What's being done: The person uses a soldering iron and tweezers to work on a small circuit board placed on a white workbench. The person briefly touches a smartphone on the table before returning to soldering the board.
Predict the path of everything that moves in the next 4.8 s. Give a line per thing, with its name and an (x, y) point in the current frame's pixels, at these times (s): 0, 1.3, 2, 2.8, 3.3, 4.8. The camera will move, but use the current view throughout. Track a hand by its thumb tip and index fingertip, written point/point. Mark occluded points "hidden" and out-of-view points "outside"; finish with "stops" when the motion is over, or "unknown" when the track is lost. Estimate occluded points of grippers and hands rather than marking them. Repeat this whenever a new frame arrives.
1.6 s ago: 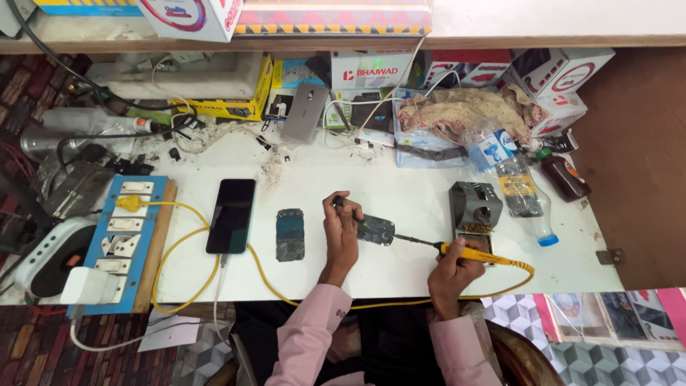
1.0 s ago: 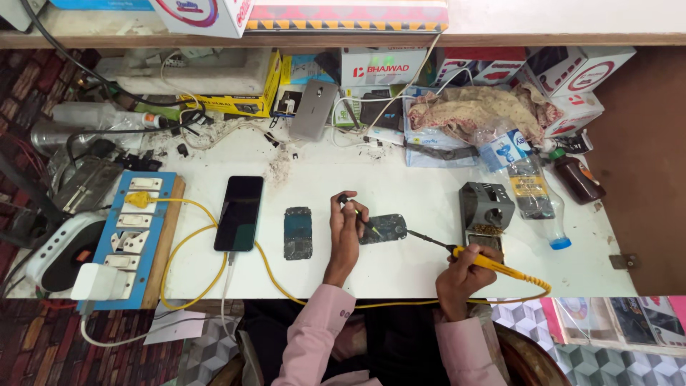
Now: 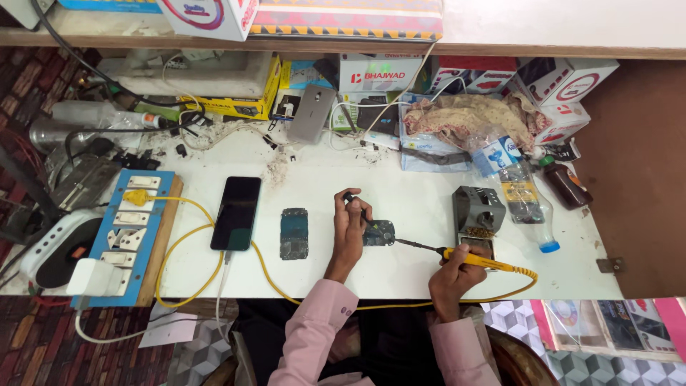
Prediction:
left hand: (357, 201)/(361, 193) (345, 208)/(353, 205) (351, 203)/(359, 199) (352, 205)/(360, 202) (354, 206)/(360, 202) (345, 206)/(353, 203)
right hand: (465, 244)/(457, 251) (463, 244)/(454, 253) (461, 242)/(454, 250) (469, 242)/(464, 246) (456, 242)/(452, 249) (508, 256)/(496, 257)

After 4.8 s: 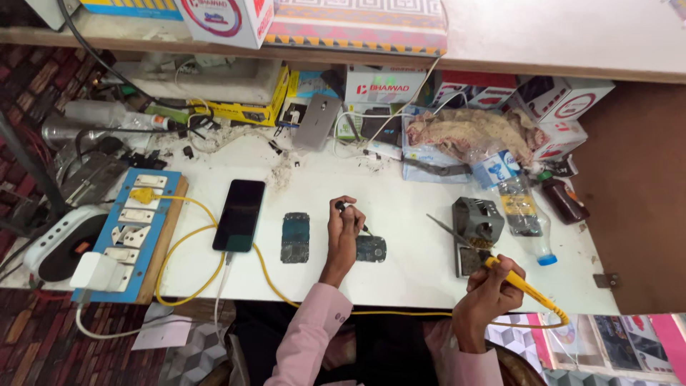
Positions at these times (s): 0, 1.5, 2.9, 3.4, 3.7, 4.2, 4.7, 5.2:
right hand: (507, 261)/(495, 262) (451, 243)/(444, 252) (450, 241)/(444, 251) (449, 241)/(443, 251) (449, 241)/(442, 252) (455, 244)/(448, 255) (458, 246)/(448, 257) (453, 243)/(446, 254)

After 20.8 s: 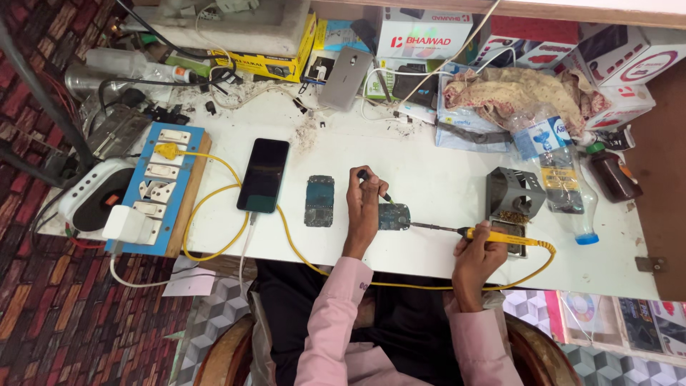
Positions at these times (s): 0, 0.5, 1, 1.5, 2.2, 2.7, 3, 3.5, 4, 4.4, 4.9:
right hand: (485, 222)/(476, 234) (500, 231)/(490, 234) (500, 231)/(489, 231) (503, 236)/(492, 240) (488, 233)/(484, 235) stops

